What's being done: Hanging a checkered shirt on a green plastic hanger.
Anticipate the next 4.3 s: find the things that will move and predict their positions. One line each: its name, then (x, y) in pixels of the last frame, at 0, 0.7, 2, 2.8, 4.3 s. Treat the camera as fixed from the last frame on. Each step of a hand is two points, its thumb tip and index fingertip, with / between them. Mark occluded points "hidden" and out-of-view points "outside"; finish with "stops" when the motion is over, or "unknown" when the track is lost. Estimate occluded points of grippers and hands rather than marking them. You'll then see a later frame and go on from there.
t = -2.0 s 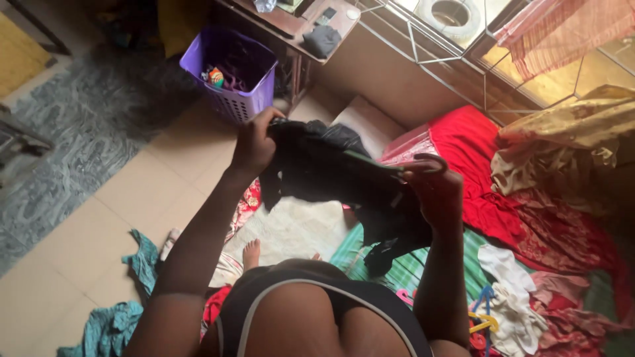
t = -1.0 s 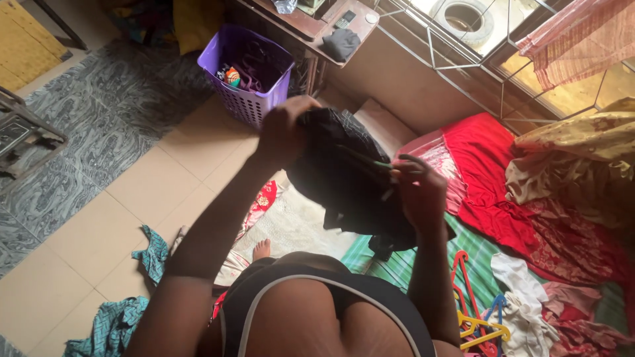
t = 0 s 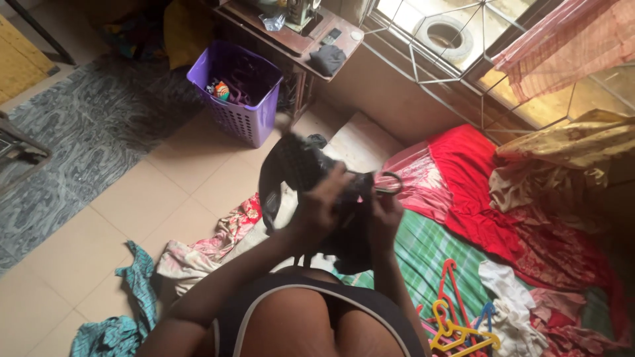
black and white checkered shirt: (322, 198) (343, 195) (307, 204) (204, 188) outside
green plastic hanger: (369, 188) (356, 184) (338, 180) (231, 142) outside
left hand: (344, 209)/(355, 176) (333, 171)/(326, 159) (236, 203)/(238, 196) (163, 200)/(163, 188) outside
right hand: (371, 191)/(370, 189) (364, 188)/(368, 181) (349, 178)/(351, 173) (235, 158)/(231, 151) outside

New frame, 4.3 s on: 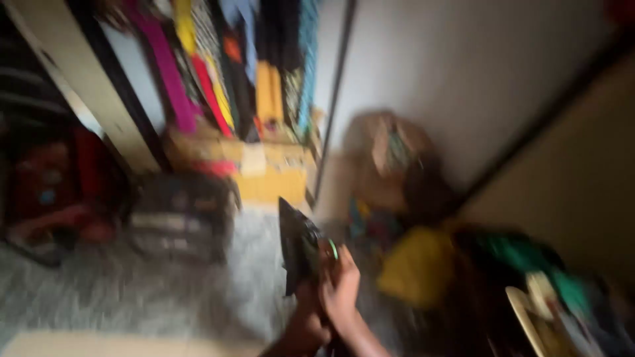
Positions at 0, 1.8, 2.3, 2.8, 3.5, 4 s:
black and white checkered shirt: (300, 253) outside (337, 3) (353, 73) (340, 305) outside
green plastic hanger: (331, 251) hidden hidden (407, 88) (381, 315) outside
right hand: (326, 261)/(323, 247) outside unknown

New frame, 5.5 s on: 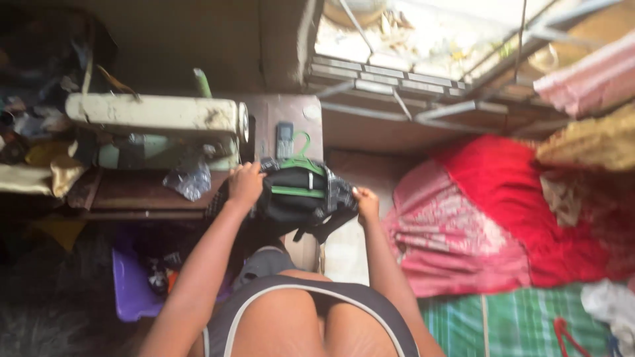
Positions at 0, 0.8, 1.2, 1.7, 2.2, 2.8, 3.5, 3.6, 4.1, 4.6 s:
black and white checkered shirt: (294, 203) (290, 189) (292, 189) (290, 185) (288, 180) (288, 183) (281, 179) stops
green plastic hanger: (298, 169) (300, 151) (299, 150) (295, 141) (288, 135) (292, 138) (283, 136) stops
left hand: (264, 173)/(259, 168) (281, 159)/(293, 137) (278, 160)/(283, 135) (260, 160)/(256, 152) (255, 159)/(250, 156) (259, 164)/(253, 161) (254, 197)/(243, 191) (260, 196)/(250, 193) (288, 163)/(285, 160) (280, 182)/(280, 175)
right hand: (353, 189)/(352, 187) (349, 183)/(350, 183) (352, 179)/(352, 179) (349, 163)/(349, 163) (344, 150)/(347, 149) (312, 166)/(324, 171) (318, 168)/(321, 165) (314, 182)/(319, 173) (293, 156)/(296, 154) (299, 174)/(298, 168)

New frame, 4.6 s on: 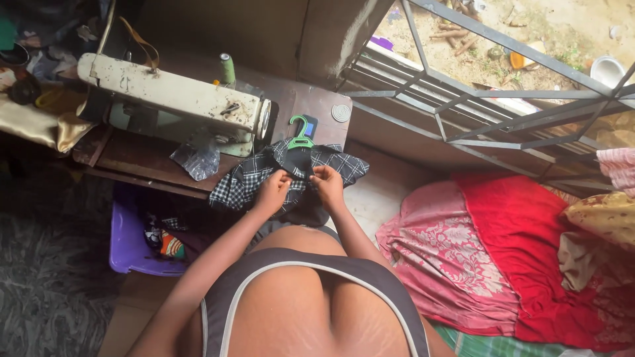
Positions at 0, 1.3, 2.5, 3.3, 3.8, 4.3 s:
left hand: (289, 182)/(291, 175) (299, 165)/(298, 162) (302, 180)/(302, 177) (305, 181)/(305, 178) stops

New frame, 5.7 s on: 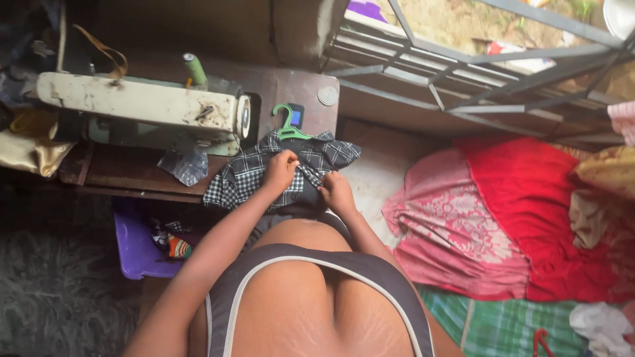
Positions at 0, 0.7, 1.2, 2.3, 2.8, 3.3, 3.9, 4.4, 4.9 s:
left hand: (299, 163)/(296, 160) (295, 167)/(291, 161) (295, 193)/(294, 188) (300, 189)/(298, 186) (300, 189)/(298, 186) (297, 184)/(297, 183) stops
right hand: (317, 192)/(323, 186) (303, 194)/(307, 192) (300, 190)/(303, 190) (304, 193)/(305, 190) (304, 189)/(304, 189) (300, 189)/(302, 191) (306, 185)/(311, 185) (306, 187)/(308, 185) (317, 188)/(320, 188)

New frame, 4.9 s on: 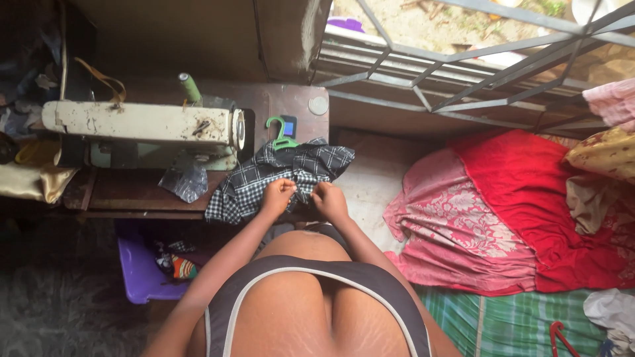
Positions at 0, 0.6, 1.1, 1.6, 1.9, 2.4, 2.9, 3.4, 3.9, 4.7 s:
black and white checkered shirt: (281, 178) (283, 175) (283, 178) (284, 186) stops
left hand: (296, 186)/(295, 185) (293, 187)/(292, 185) (292, 216)/(289, 209) (291, 206)/(290, 203) (283, 194)/(282, 191) (277, 208)/(283, 204) (290, 229)/(292, 224) (293, 222)/(293, 219) (297, 225)/(292, 221) (301, 227)/(297, 227)
right hand: (315, 191)/(318, 191) (307, 221)/(312, 217) (314, 222)/(316, 220) (303, 216)/(304, 214) (301, 204)/(302, 205) (302, 205)/(304, 206) (303, 205)/(307, 207) (302, 205)/(306, 208) (304, 208)/(306, 209) (310, 228)/(313, 226)

